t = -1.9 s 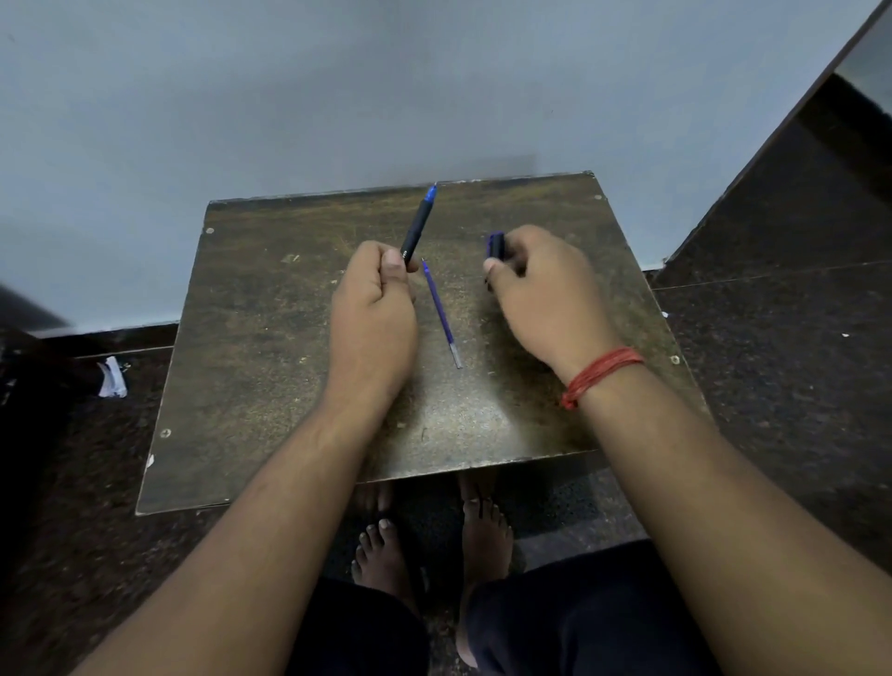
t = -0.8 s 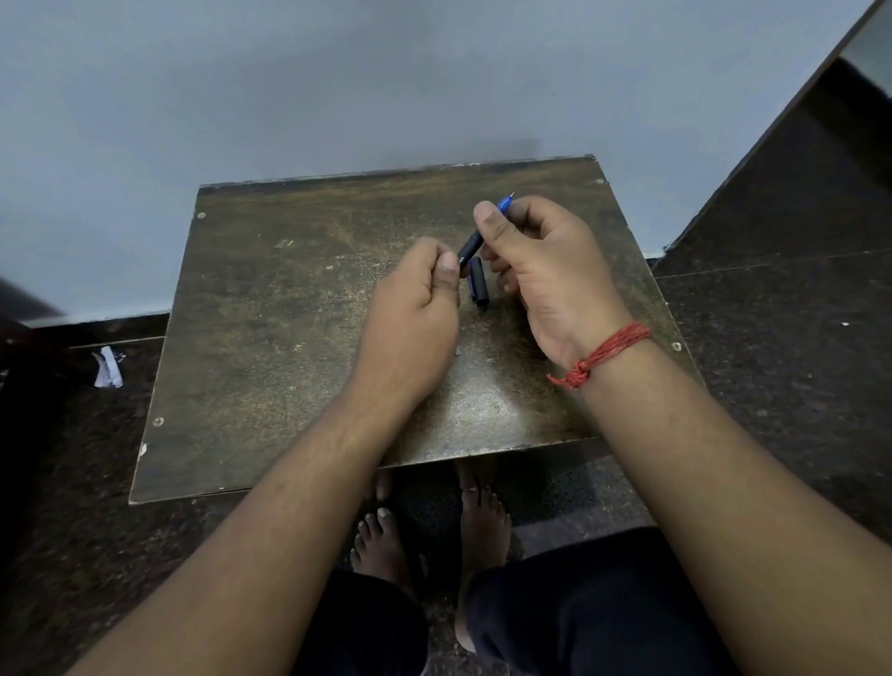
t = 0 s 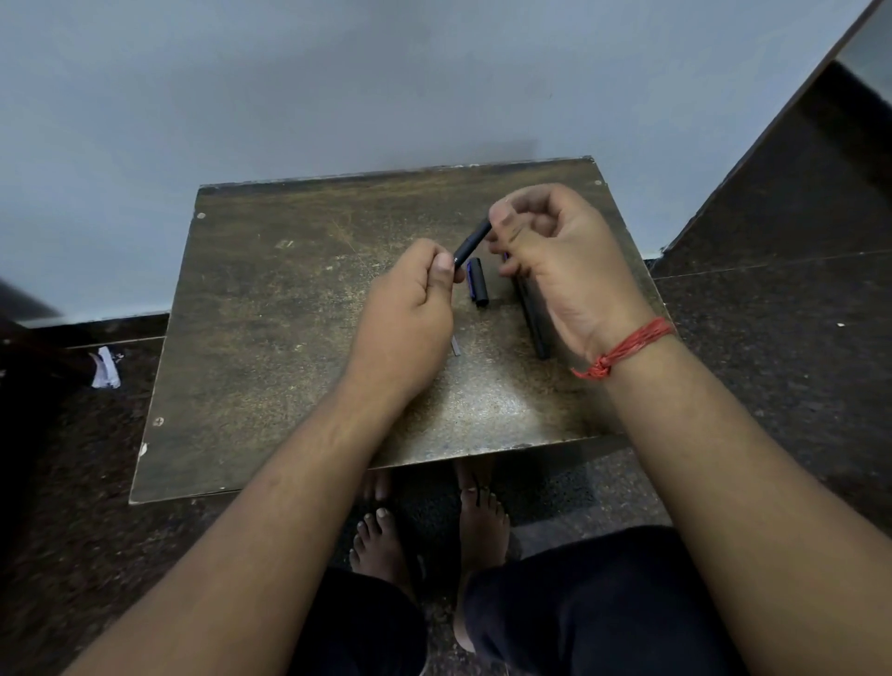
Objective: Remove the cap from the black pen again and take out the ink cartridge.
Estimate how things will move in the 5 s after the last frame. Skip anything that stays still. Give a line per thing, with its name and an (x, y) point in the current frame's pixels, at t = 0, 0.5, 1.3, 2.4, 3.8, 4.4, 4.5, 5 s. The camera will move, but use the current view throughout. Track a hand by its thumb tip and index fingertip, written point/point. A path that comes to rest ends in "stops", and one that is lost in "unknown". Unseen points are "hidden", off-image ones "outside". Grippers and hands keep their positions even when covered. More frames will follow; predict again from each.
black and blue pen tip section: (484, 230) (496, 222) (501, 214) (499, 223) (493, 230) (498, 226) (494, 229) (540, 197)
left hand: (443, 252)/(456, 281) (447, 255)/(458, 281) (449, 253)/(459, 280) (448, 254)/(459, 282) (448, 256)/(459, 283) (448, 256)/(459, 283) (448, 255)/(459, 284) (453, 257)/(477, 251)
right hand: (490, 212)/(500, 213) (503, 227)/(505, 198) (480, 217)/(493, 215) (504, 234)/(494, 204) (499, 213)/(510, 216) (507, 223)/(511, 208) (497, 213)/(509, 218) (545, 201)/(548, 185)

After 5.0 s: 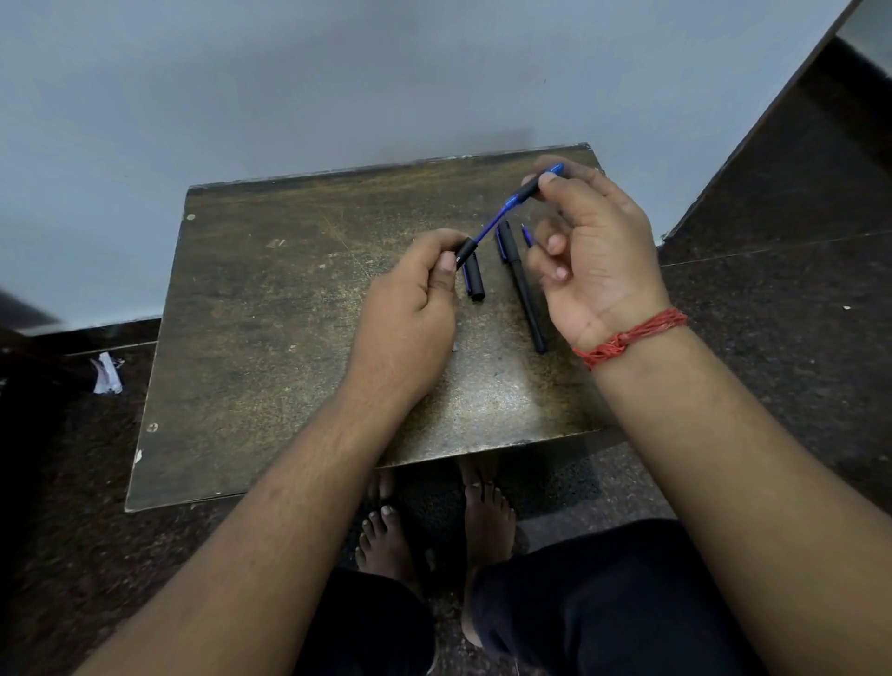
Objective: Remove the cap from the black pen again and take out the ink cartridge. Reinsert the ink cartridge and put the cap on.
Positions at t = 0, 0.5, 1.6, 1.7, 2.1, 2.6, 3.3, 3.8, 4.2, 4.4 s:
black pen barrel: (464, 254) (459, 250) (447, 244) (450, 244) (462, 252) (458, 251) (448, 245) (418, 233) (397, 226) (389, 224)
black and blue pen tip section: (534, 185) (569, 194) (494, 284) stops
blue ink cartridge: (491, 224) (485, 218) (471, 210) (474, 210) (523, 199) (568, 227) (555, 259) (550, 249) (566, 278) (566, 278)
blue ink cartridge: hidden (452, 339) (452, 339) (452, 339) (452, 339) (452, 339) (452, 339) (452, 339) (452, 339) (422, 273)
left hand: (446, 251)/(471, 244) (442, 250)/(466, 244) (429, 243)/(457, 242) (433, 243)/(458, 243) (445, 250)/(472, 247) (441, 252)/(466, 249) (431, 246)/(458, 241) (402, 232)/(431, 230) (375, 228)/(402, 228) (368, 229)/(395, 235)
right hand: (540, 190)/(542, 174) (564, 196)/(554, 194) (486, 202)/(482, 224) (471, 209)/(474, 232) (533, 184)/(543, 194) (578, 201)/(564, 200) (552, 239)/(553, 240) (555, 228)/(555, 230) (435, 280)/(447, 278) (444, 295)/(447, 290)

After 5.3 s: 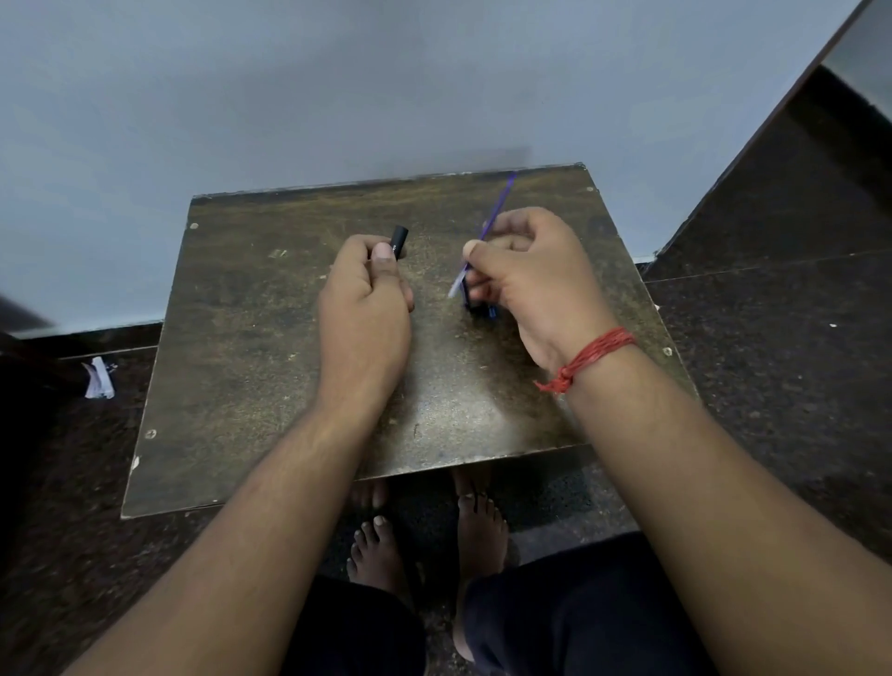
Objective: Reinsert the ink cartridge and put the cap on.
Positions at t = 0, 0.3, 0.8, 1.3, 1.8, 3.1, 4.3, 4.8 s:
black pen barrel: (399, 241) (431, 255) (445, 265) (455, 266) (448, 263) (446, 261) (453, 265) (457, 263)
black and blue pen tip section: (492, 309) (492, 309) (492, 309) (492, 309) (492, 309) (541, 202) (486, 235) (483, 235)
blue ink cartridge: (484, 234) (523, 224) (503, 222) (492, 232) (468, 239) (474, 227) hidden hidden
left hand: (378, 241)/(407, 259) (415, 257)/(432, 280) (429, 264)/(442, 283) (439, 267)/(457, 274) (431, 264)/(451, 268) (428, 262)/(450, 270) (435, 269)/(457, 275) (438, 266)/(456, 272)
right hand: (470, 251)/(485, 239) (502, 229)/(514, 226) (472, 241)/(486, 233) (487, 210)/(489, 228) (481, 215)/(481, 228) (527, 209)/(537, 204) (466, 246)/(468, 248) (483, 225)/(486, 215)

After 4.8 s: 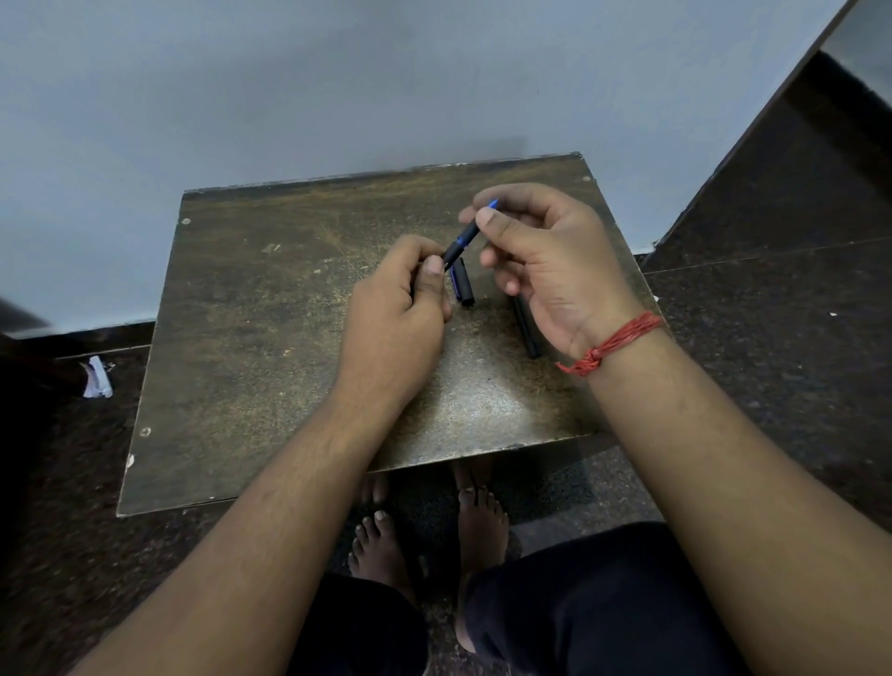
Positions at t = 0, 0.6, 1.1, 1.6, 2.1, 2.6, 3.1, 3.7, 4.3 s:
black pen barrel: (452, 255) (448, 251) (446, 249) (447, 250) (451, 251) (457, 252) (454, 250) (442, 247) (410, 235)
black and blue pen tip section: (477, 224) (473, 221) (471, 218) (468, 224) (470, 231) (491, 214) (478, 223) (470, 215) (431, 198)
left hand: (432, 258)/(451, 264) (430, 255)/(449, 263) (427, 255)/(446, 263) (428, 253)/(448, 262) (434, 256)/(453, 261) (441, 257)/(456, 265) (440, 255)/(455, 263) (430, 255)/(442, 263) (398, 243)/(413, 254)
right hand: (478, 216)/(481, 206) (475, 217)/(473, 206) (481, 212)/(480, 199) (472, 203)/(483, 202) (472, 200)/(481, 205) (468, 209)/(473, 212) (478, 214)/(478, 212) (469, 206)/(469, 217) (455, 272)/(458, 259)

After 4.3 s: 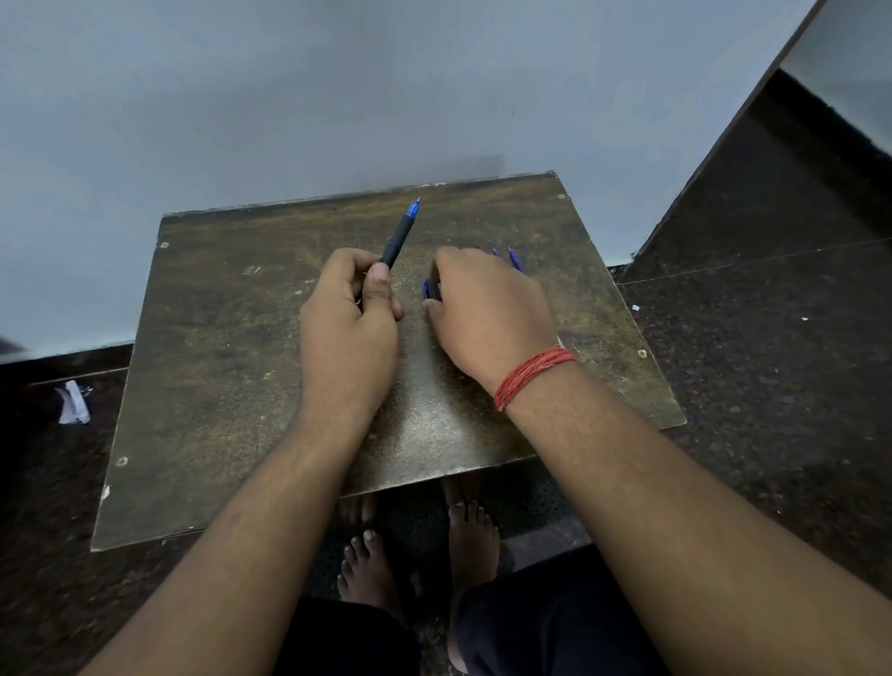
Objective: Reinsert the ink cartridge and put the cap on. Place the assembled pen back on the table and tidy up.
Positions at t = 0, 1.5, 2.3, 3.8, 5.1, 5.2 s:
black pen barrel: (389, 256) (425, 275) (410, 271) (349, 380) stops
black pen cap with blue clip: (431, 289) (452, 235) (430, 225) (337, 293) stops
blue ink cartridge: hidden hidden (550, 323) hidden hidden (522, 275)
black capped pen: hidden hidden hidden (480, 278) (367, 336) (367, 336)
left hand: (377, 264)/(392, 275) (410, 283)/(423, 288) (398, 280)/(410, 289) (376, 282)/(335, 230) (327, 332)/(291, 274) (335, 332)/(299, 273)
right hand: (434, 291)/(437, 278) (447, 247)/(452, 220) (420, 250)/(433, 198) (461, 294)/(495, 279) (477, 277)/(493, 265) (511, 281)/(533, 267)

